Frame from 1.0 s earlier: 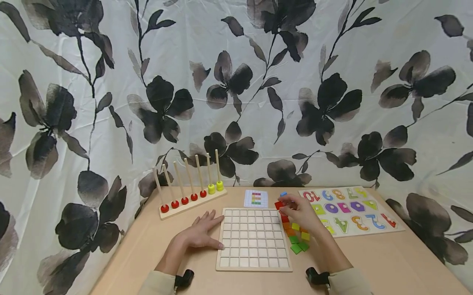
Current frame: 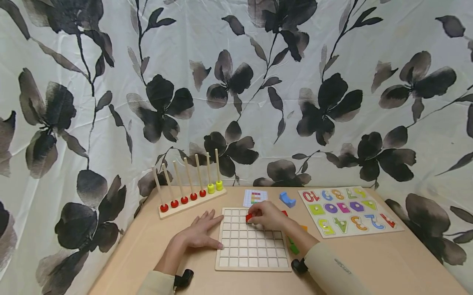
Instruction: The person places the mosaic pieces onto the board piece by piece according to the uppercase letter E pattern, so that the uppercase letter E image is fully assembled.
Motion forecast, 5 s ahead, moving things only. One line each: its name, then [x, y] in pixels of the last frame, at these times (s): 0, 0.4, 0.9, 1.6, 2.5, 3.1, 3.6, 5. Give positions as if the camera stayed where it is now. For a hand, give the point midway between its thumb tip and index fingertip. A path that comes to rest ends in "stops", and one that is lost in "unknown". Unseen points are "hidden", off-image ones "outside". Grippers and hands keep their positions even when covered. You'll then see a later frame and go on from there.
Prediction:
right hand: [246, 221] [242, 222] [242, 221] [242, 222] [258, 202] [280, 203] [283, 212] [282, 214]

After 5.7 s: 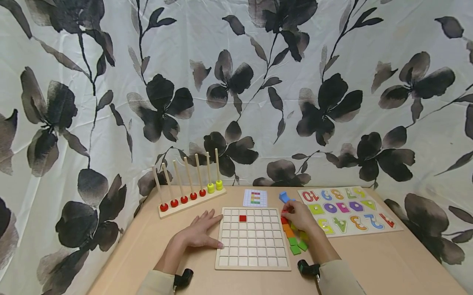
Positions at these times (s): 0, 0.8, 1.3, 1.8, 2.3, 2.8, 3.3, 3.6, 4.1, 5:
red square tile: [285, 211] [276, 205] [262, 208] [253, 212] [252, 217] stops
right hand: [282, 213] [275, 205] [260, 210] [250, 216] [249, 218] [248, 220] [248, 221] [249, 220] [258, 212] [281, 210]

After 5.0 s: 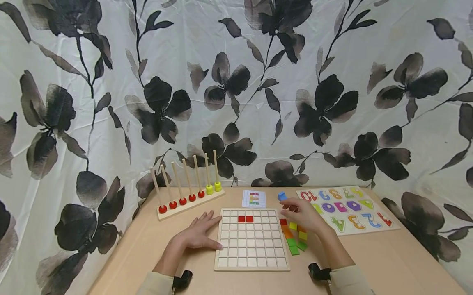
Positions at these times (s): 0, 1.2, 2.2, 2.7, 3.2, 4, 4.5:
yellow square tile: [293, 225] [293, 225] [294, 224] [288, 216] [276, 211] [248, 221] [242, 225]
right hand: [279, 210] [287, 224] [290, 227] [286, 216] [275, 213] [246, 223] [240, 228]

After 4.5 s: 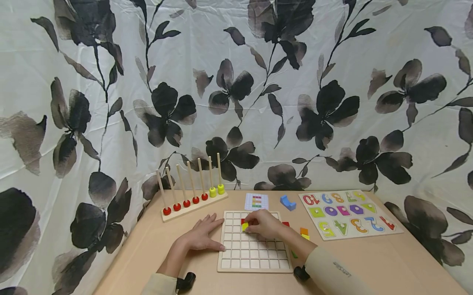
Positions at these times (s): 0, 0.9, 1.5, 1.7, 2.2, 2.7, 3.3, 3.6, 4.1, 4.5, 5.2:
red square tile: [286, 224] [286, 224] [286, 224] [286, 224] [286, 224] [286, 224] [286, 224] [285, 225] [286, 223] [271, 213] [259, 220]
right hand: [243, 229] [242, 231] [242, 231] [243, 231] [250, 213] [262, 210] [282, 224] [282, 226] [283, 224] [269, 216] [257, 225]

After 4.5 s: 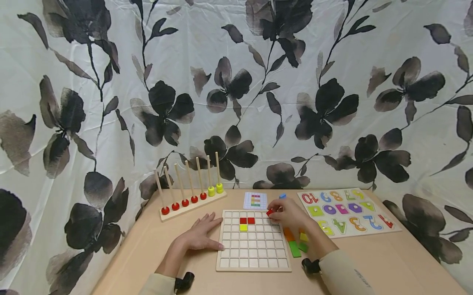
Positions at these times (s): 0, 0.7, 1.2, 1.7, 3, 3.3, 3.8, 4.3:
red square tile: [270, 212] [258, 220] stops
orange square tile: [287, 231] [287, 231] [287, 231] [287, 231] [286, 232] [287, 231] [286, 229] [278, 219]
right hand: [268, 215] [256, 224] [264, 218] [277, 218] [283, 233] [283, 233] [283, 230] [276, 219]

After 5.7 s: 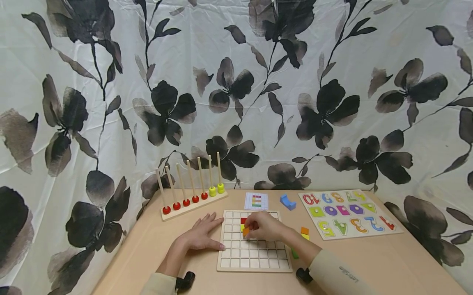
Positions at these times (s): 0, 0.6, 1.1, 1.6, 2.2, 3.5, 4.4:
right hand: [244, 236] [242, 238] [242, 238] [242, 232] [259, 218] [284, 231] [287, 239]

